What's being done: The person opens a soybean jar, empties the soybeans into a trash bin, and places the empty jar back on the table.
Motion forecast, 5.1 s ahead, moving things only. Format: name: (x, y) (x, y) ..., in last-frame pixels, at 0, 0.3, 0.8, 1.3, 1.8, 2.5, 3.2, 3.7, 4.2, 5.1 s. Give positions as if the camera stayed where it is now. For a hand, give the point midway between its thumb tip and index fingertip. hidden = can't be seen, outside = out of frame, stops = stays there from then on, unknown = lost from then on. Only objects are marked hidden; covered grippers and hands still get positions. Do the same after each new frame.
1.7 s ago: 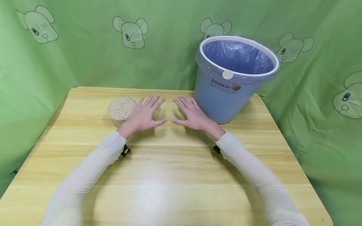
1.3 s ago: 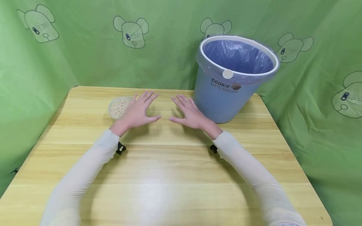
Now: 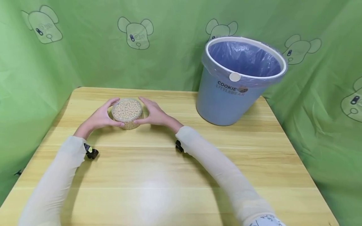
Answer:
clear plastic soybean jar: (127, 114) (128, 114) (129, 113) (148, 112) (163, 113) (172, 108) (178, 93) (178, 92) (177, 91) (176, 97)
round translucent jar lid: (127, 109) (127, 109) (129, 109) (147, 108) (163, 109) (172, 103) (178, 88) (178, 87) (178, 87) (177, 91)
left hand: (131, 111) (131, 112) (134, 111) (152, 110) (167, 112) (176, 105) (182, 92) (182, 91) (183, 92) (182, 96)
right hand: (147, 109) (146, 110) (144, 111) (161, 110) (177, 111) (187, 106) (193, 91) (190, 90) (186, 88) (184, 92)

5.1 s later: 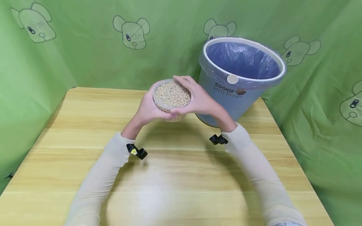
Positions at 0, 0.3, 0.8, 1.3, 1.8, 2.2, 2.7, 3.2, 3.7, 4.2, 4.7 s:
clear plastic soybean jar: (172, 100) (169, 90) (170, 91) (166, 86) (166, 90) (164, 86) (167, 89) (171, 96) (168, 89) (168, 92) (167, 95)
round translucent jar lid: (172, 94) (171, 86) (171, 85) (168, 82) (165, 85) (166, 81) (168, 85) (171, 90) (170, 84) (169, 87) (174, 82)
left hand: (179, 97) (180, 92) (180, 89) (179, 88) (174, 88) (177, 87) (178, 90) (178, 93) (180, 90) (177, 92) (175, 91)
right hand: (181, 93) (179, 84) (177, 85) (174, 81) (172, 86) (170, 79) (171, 85) (178, 90) (175, 80) (172, 88) (178, 84)

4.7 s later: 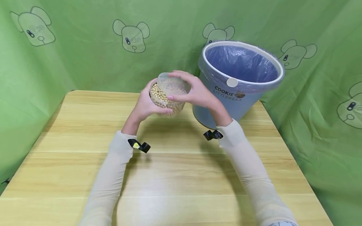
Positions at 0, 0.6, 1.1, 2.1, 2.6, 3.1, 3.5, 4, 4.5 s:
clear plastic soybean jar: (166, 98) (155, 91) (149, 87) (152, 87) stops
round translucent jar lid: (174, 85) (183, 83) (184, 100) (176, 132) stops
left hand: (175, 94) (164, 89) (157, 85) (160, 85) stops
right hand: (178, 87) (187, 85) (188, 101) (180, 133) (179, 135) (179, 132) (186, 105) (218, 73) (240, 76)

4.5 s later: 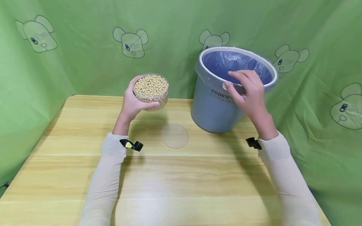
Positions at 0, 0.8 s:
clear plastic soybean jar: (152, 92) (161, 70)
left hand: (159, 90) (170, 66)

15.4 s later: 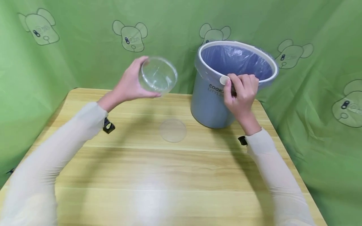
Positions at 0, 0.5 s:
clear plastic soybean jar: (158, 76) (145, 101)
left hand: (164, 77) (150, 100)

